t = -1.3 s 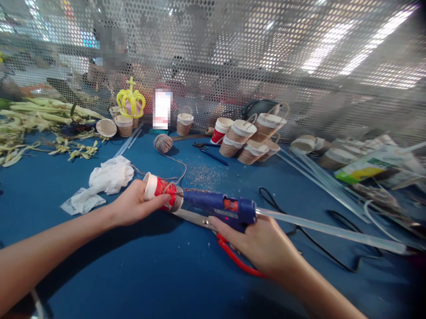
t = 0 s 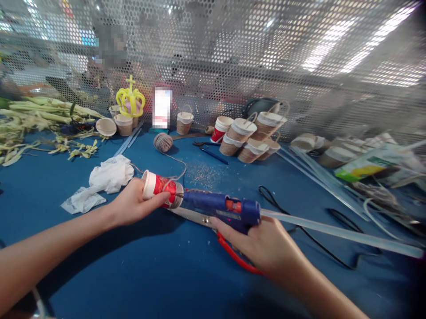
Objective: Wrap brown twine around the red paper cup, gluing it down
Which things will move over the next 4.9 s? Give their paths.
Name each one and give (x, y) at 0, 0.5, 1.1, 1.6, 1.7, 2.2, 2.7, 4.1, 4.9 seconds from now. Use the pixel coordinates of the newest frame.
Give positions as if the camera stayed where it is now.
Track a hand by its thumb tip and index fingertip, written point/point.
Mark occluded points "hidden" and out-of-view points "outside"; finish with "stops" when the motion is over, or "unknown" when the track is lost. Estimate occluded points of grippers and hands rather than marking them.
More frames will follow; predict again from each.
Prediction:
red paper cup partly wrapped in twine: (163, 190) (163, 192) (161, 190) (163, 192) (164, 192) (160, 186) (148, 175) (181, 211) (177, 214)
blue hot glue gun: (226, 209) (226, 210) (222, 216) (230, 209) (231, 207) (235, 182) (226, 165) (231, 173) (231, 173)
left hand: (169, 194)/(168, 202) (173, 191)/(174, 198) (168, 185)/(167, 191) unknown
right hand: (217, 213)/(212, 220) (216, 212)/(213, 219) (210, 222)/(213, 227) (218, 213)/(216, 221) (219, 212)/(215, 218) (221, 198)/(236, 213) (221, 168)/(222, 174) (192, 183)/(175, 191) (204, 176)/(200, 181)

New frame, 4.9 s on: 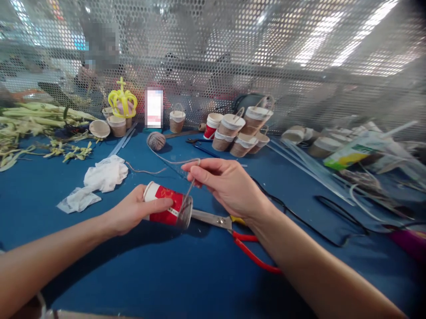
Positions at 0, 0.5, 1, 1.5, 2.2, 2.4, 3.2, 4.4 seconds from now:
red paper cup partly wrapped in twine: (168, 206) (171, 211) (171, 212) (171, 212) (169, 211) (169, 210) (168, 207) (164, 190)
left hand: (176, 202)/(171, 207) (179, 209)/(173, 219) (178, 213)/(174, 222) (175, 220)/(166, 227) (173, 221)/(161, 230) (173, 219)/(162, 228) (173, 212)/(166, 223) (165, 207)/(174, 204)
right hand: (189, 168)/(186, 174) (186, 167)/(186, 176) (185, 172)/(184, 180) (181, 178)/(179, 183) (177, 185)/(174, 191) (177, 184)/(175, 191) (175, 185)/(172, 192) (187, 172)/(190, 187)

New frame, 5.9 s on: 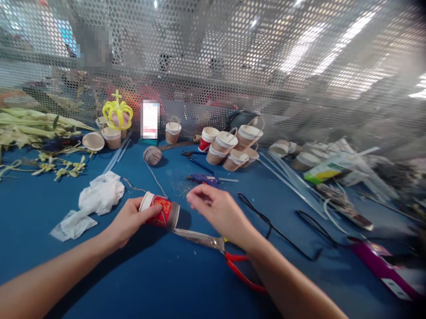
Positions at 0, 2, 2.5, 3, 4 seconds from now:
red paper cup partly wrapped in twine: (160, 211) (153, 203) stops
blue hot glue gun: (208, 180) (199, 216) (197, 219) (199, 218) (202, 209)
left hand: (164, 205)/(165, 207) (157, 197)/(157, 202) (156, 196)/(156, 204) (156, 196)/(156, 204) (158, 201)/(159, 206)
right hand: (190, 193)/(188, 198) (195, 222)/(194, 227) (197, 225)/(197, 229) (198, 223)/(197, 229) (195, 219)/(200, 226)

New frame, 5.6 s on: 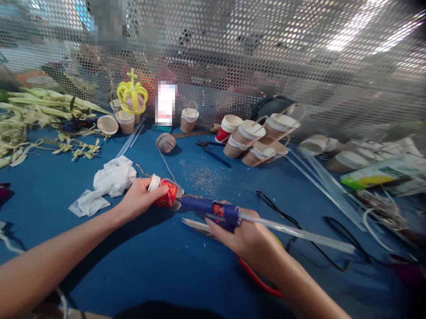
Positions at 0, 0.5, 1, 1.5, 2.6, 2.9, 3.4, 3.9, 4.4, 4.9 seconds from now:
red paper cup partly wrapped in twine: (166, 192) (168, 195) (169, 198) (169, 199) (167, 192) (167, 192) (176, 211) (173, 202) (173, 203) (176, 208)
blue hot glue gun: (215, 211) (224, 199) (227, 199) (229, 202) (225, 170) (223, 169) (220, 175) stops
left hand: (169, 188)/(169, 195) (170, 199)/(166, 207) (167, 202)/(160, 212) (167, 202)/(161, 213) (167, 195)/(158, 205) (166, 194)/(155, 206) (174, 219)/(167, 232) (176, 201)/(177, 200) (178, 202)/(177, 200) (181, 214)/(181, 209)
right hand: (213, 217)/(212, 223) (212, 209)/(224, 223) (215, 211)/(226, 224) (216, 213)/(228, 225) (221, 171)/(226, 182) (222, 169)/(226, 185) (181, 167)/(162, 194) (197, 167)/(197, 171) (208, 163)/(211, 164) (208, 159)/(210, 163)

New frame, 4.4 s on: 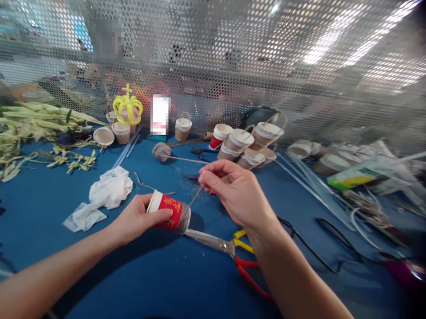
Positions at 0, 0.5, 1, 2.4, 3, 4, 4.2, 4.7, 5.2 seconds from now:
red paper cup partly wrapped in twine: (169, 213) (172, 218) (173, 222) (163, 208) (161, 204) (158, 195) stops
left hand: (173, 212)/(173, 209) (177, 224)/(177, 219) (174, 233)/(171, 231) (165, 204)/(164, 198) (160, 191)/(164, 191) (161, 188)/(160, 185) (160, 188)/(161, 186) (161, 189)/(161, 186) (158, 184)/(161, 184)
right hand: (200, 172)/(203, 173) (200, 169)/(202, 172) (193, 174)/(196, 178) (176, 199)/(176, 197) (170, 201)/(167, 202) (178, 197)/(174, 194) (178, 197)/(174, 195) (176, 196)/(174, 197) (179, 198)/(178, 197)

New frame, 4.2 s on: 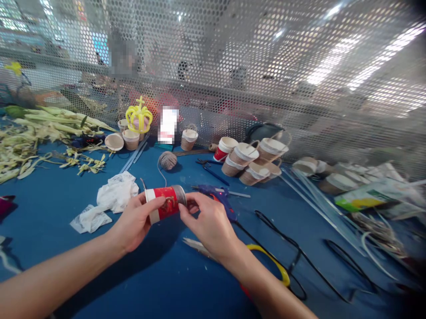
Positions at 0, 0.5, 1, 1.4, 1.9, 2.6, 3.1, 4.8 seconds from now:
red paper cup partly wrapped in twine: (164, 203) (165, 202) (164, 202) (170, 206) (168, 210) (169, 216) (166, 212) (165, 212)
blue hot glue gun: (218, 194) (218, 194) (218, 194) (218, 194) (218, 194) (218, 194) (218, 192) (214, 228)
left hand: (168, 196)/(168, 194) (169, 197)/(168, 193) (166, 192)/(168, 192) (172, 206)/(173, 202) (175, 210)/(175, 209) (175, 210)/(172, 219) (173, 207)/(171, 214) (174, 208)/(175, 214)
right hand: (183, 205)/(180, 203) (182, 205)/(180, 206) (185, 207)/(184, 206) (194, 210)/(197, 215) (200, 214)/(192, 211) (219, 192)/(215, 191) (223, 204)/(224, 199) (208, 236)/(208, 237)

